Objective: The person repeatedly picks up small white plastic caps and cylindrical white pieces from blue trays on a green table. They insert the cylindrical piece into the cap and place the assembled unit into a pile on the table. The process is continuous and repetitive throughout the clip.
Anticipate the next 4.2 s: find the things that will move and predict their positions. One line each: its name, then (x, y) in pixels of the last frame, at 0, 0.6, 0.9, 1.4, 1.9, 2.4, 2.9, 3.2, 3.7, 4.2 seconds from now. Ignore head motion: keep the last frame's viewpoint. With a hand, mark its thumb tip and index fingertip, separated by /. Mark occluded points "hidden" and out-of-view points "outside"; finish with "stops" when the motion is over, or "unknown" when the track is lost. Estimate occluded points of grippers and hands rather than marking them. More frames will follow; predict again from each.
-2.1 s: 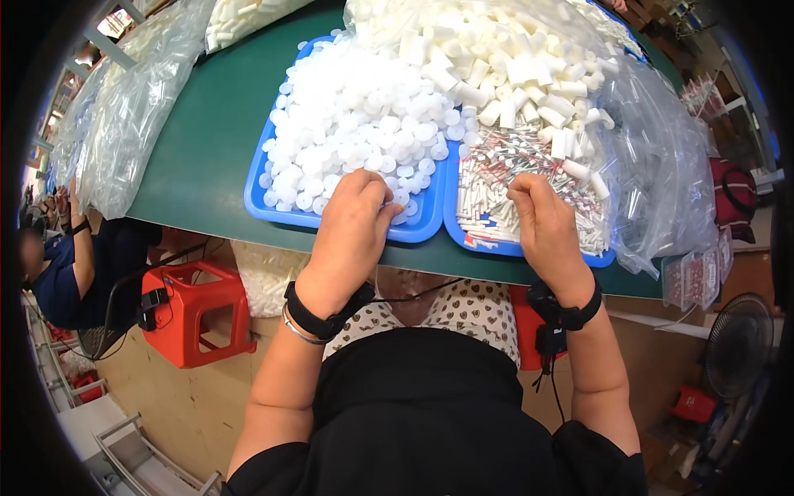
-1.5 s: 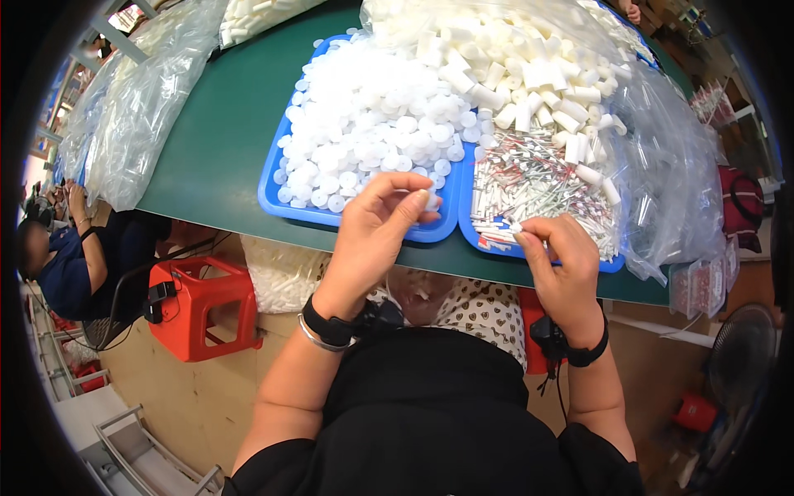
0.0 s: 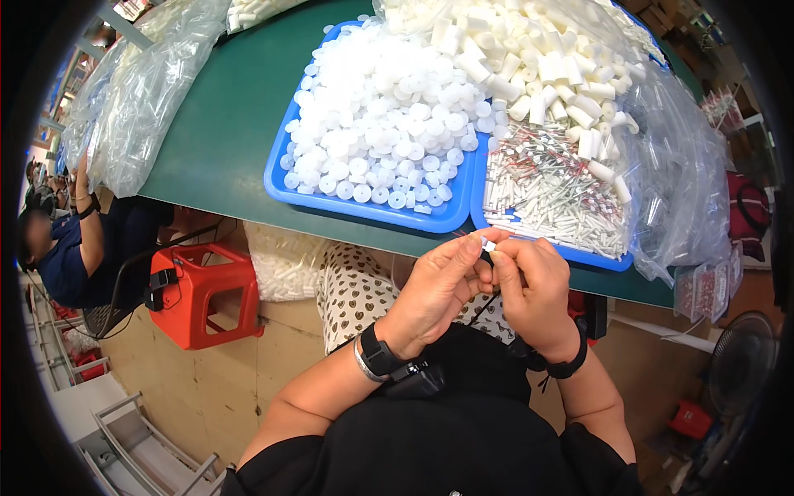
translucent white round cap: (484, 243) (465, 241) (462, 238) (451, 221) (480, 235) (470, 240) (480, 242) (502, 249) (499, 248) (487, 257)
thin white rod with wire leads: (491, 248) (490, 257) (486, 256) (481, 234) (493, 241) (491, 256) (500, 264) (521, 272) (531, 266) hidden
white foam cylinder: (622, 190) (622, 190) (622, 190) (622, 190) (622, 190) (621, 191) (621, 191) (537, 247) (516, 259) (507, 272)
left hand: (470, 235)/(500, 238) (450, 230)/(469, 225) (446, 226)/(470, 222) (435, 212)/(459, 204) (468, 229)/(482, 216) (458, 231)/(476, 224) (467, 230)/(491, 226) (487, 237)/(513, 235) (492, 248)/(507, 234) (508, 277)/(511, 233)
right hand: (499, 251)/(500, 258) (514, 191)/(515, 188) (520, 203)/(514, 193) (515, 243)/(516, 236) (505, 247)/(497, 245) (619, 182)/(624, 172) (614, 205)/(617, 192) (531, 260)/(545, 244) (514, 273)/(521, 260) (573, 222)/(573, 219)

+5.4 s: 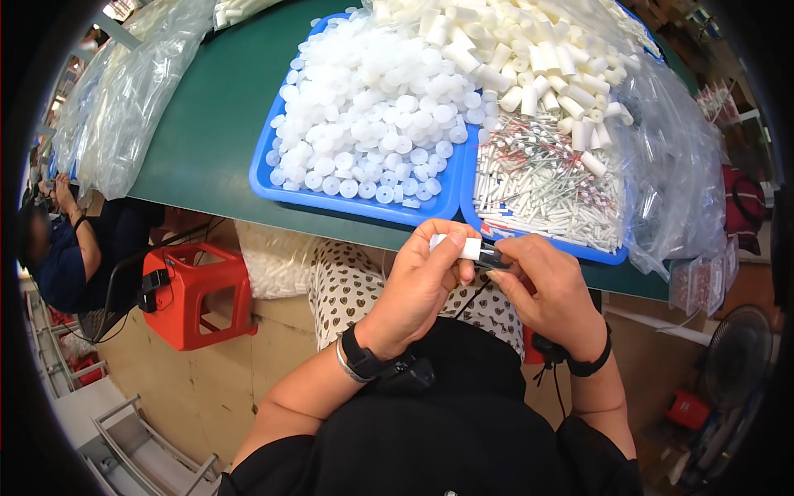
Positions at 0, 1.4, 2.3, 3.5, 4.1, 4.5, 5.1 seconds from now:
translucent white round cap: (435, 243) (453, 267) (443, 254) hidden hidden hidden hidden
thin white rod with wire leads: hidden hidden hidden hidden (519, 203) (497, 245) (487, 250)
white foam cylinder: (464, 248) (465, 272) (448, 267) hidden hidden hidden hidden
left hand: (455, 232)/(463, 233) (451, 244)/(488, 226) (421, 244)/(466, 226) (450, 218)/(454, 197) (431, 174)/(433, 164) (439, 211)/(464, 215) (432, 210)/(459, 226)
right hand: (500, 276)/(504, 252) (462, 275)/(468, 257) (455, 267)/(444, 270) (531, 202)/(527, 191) (530, 215)/(532, 208) (512, 252)/(515, 251) (503, 258)/(508, 260)

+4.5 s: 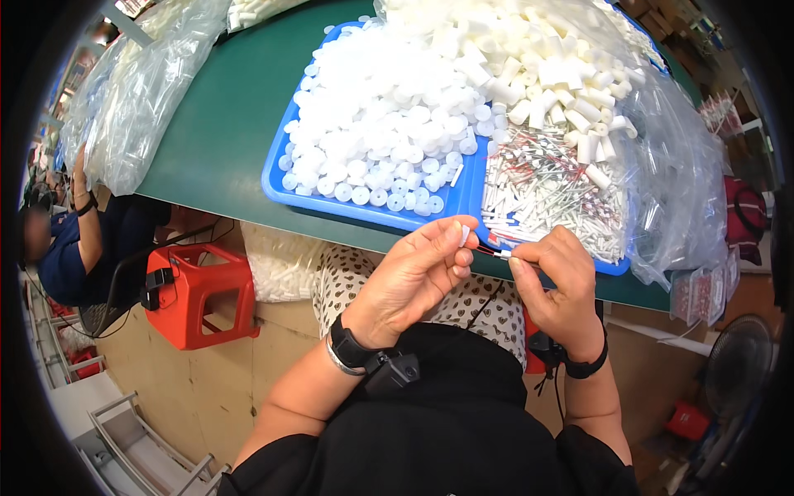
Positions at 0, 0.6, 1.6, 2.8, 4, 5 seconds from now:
translucent white round cap: (464, 233) (462, 236) (480, 245) (432, 231) (418, 221) (473, 240)
thin white rod with wire leads: (504, 253) (494, 258) (488, 251) (459, 251) (449, 240) (484, 248)
small white sleeve: (457, 175) (457, 175) (457, 175) hidden hidden (489, 251)
left hand: (449, 220)/(473, 223) (442, 218)/(467, 234) (467, 241)/(493, 242) (415, 228)/(438, 215) (398, 216)/(426, 205) (461, 240)/(477, 223)
right hand: (518, 260)/(522, 260) (510, 266)/(514, 268) (493, 259)/(495, 263) (466, 204)/(459, 192) (476, 205)/(474, 200) (495, 253)/(487, 254)

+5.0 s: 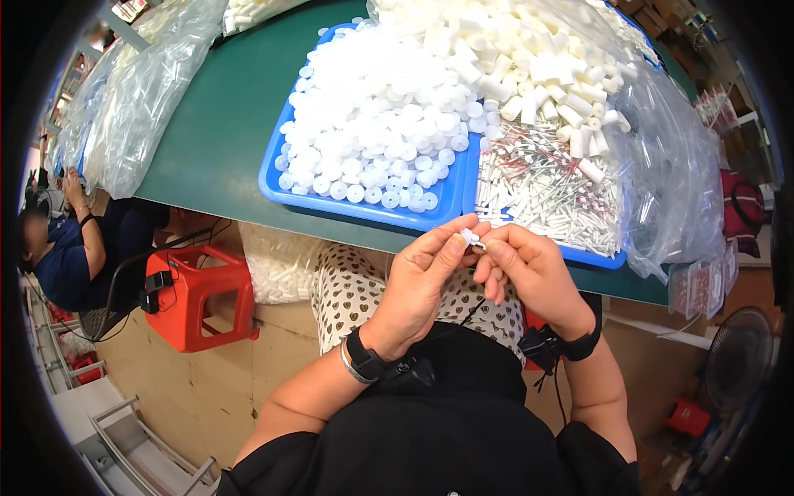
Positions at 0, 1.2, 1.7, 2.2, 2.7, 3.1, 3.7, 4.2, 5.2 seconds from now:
translucent white round cap: (468, 236) (501, 248) (490, 254) (480, 259) (464, 265) (457, 264) (445, 247) (438, 247) (462, 279)
thin white rod with wire leads: (479, 243) (512, 274) (490, 289) (503, 299) (504, 293) (501, 284) (493, 260) (488, 250) hidden
white foam cylinder: (591, 170) (546, 223) (506, 262) (489, 280) (488, 281) (484, 277) (474, 255) (469, 250) (485, 283)
clear plastic tube: hidden hidden hidden hidden hidden hidden (514, 259) (495, 254) (496, 286)
small white sleeve: (484, 246) (507, 270) (487, 285) hidden hidden hidden hidden hidden hidden
left hand: (455, 236)/(471, 219) (493, 244)/(514, 228) (476, 257)/(492, 244) (473, 256)/(489, 251) (483, 271)/(488, 260) (476, 258)/(492, 266) (463, 233)/(474, 246) (457, 235)/(468, 235) (483, 270)/(501, 250)
right hand: (489, 248)/(482, 249) (556, 226)/(557, 214) (512, 256)/(501, 252) (496, 276)/(493, 269) (623, 188)/(619, 175) (629, 176)/(624, 163) (534, 272)/(534, 248) (508, 271)/(503, 247) (481, 290)/(482, 272)

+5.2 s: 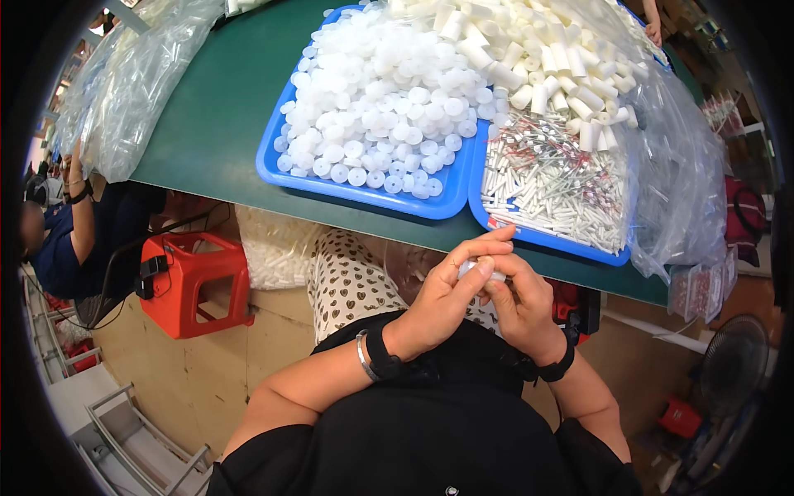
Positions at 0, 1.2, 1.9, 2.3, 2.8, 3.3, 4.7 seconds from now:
translucent white round cap: (465, 269) (458, 255) (441, 262) (429, 271) hidden hidden hidden
white foam cylinder: (489, 274) (467, 263) (451, 274) (438, 277) hidden hidden hidden
clear plastic tube: (500, 278) hidden (460, 286) hidden hidden hidden hidden
left hand: (487, 261)/(506, 240) (446, 233)/(490, 222) (422, 239)/(467, 234) (427, 262)/(445, 271) (446, 216)/(450, 200) (421, 174)/(433, 148) (422, 171)/(422, 153)
right hand: (484, 282)/(486, 263) (461, 269)/(469, 250) (459, 263)/(438, 278) (433, 290)/(444, 270) (587, 210)/(584, 187) (620, 199)/(612, 165) (571, 195)/(571, 194)

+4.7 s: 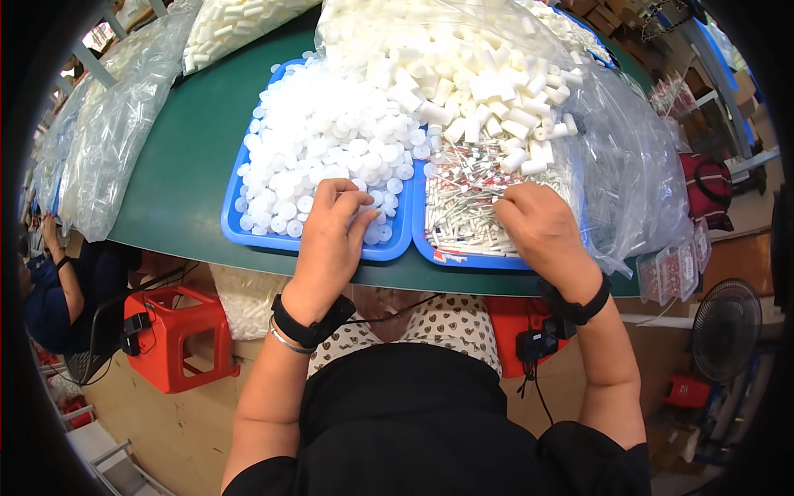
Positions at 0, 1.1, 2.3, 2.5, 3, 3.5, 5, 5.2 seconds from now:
translucent white round cap: hidden (421, 270) (439, 275) (440, 275) (430, 270) (423, 264) (432, 261) (426, 257)
thin white rod with wire leads: hidden (480, 263) (449, 280) (447, 279) (451, 284) (448, 280) (455, 281) (449, 279)
left hand: (371, 216)/(368, 200) (401, 255)/(431, 251) (424, 272)/(440, 258) (425, 273)/(445, 264) (414, 268)/(431, 259) (405, 259)/(424, 254) (415, 251)/(438, 245) (412, 248)/(437, 243)
right hand: (513, 216)/(513, 215) (477, 266)/(467, 254) (458, 284)/(458, 277) (452, 289)/(454, 285) (469, 269)/(471, 267) (494, 234)/(489, 230) (541, 175)/(538, 163) (541, 191)/(545, 181)

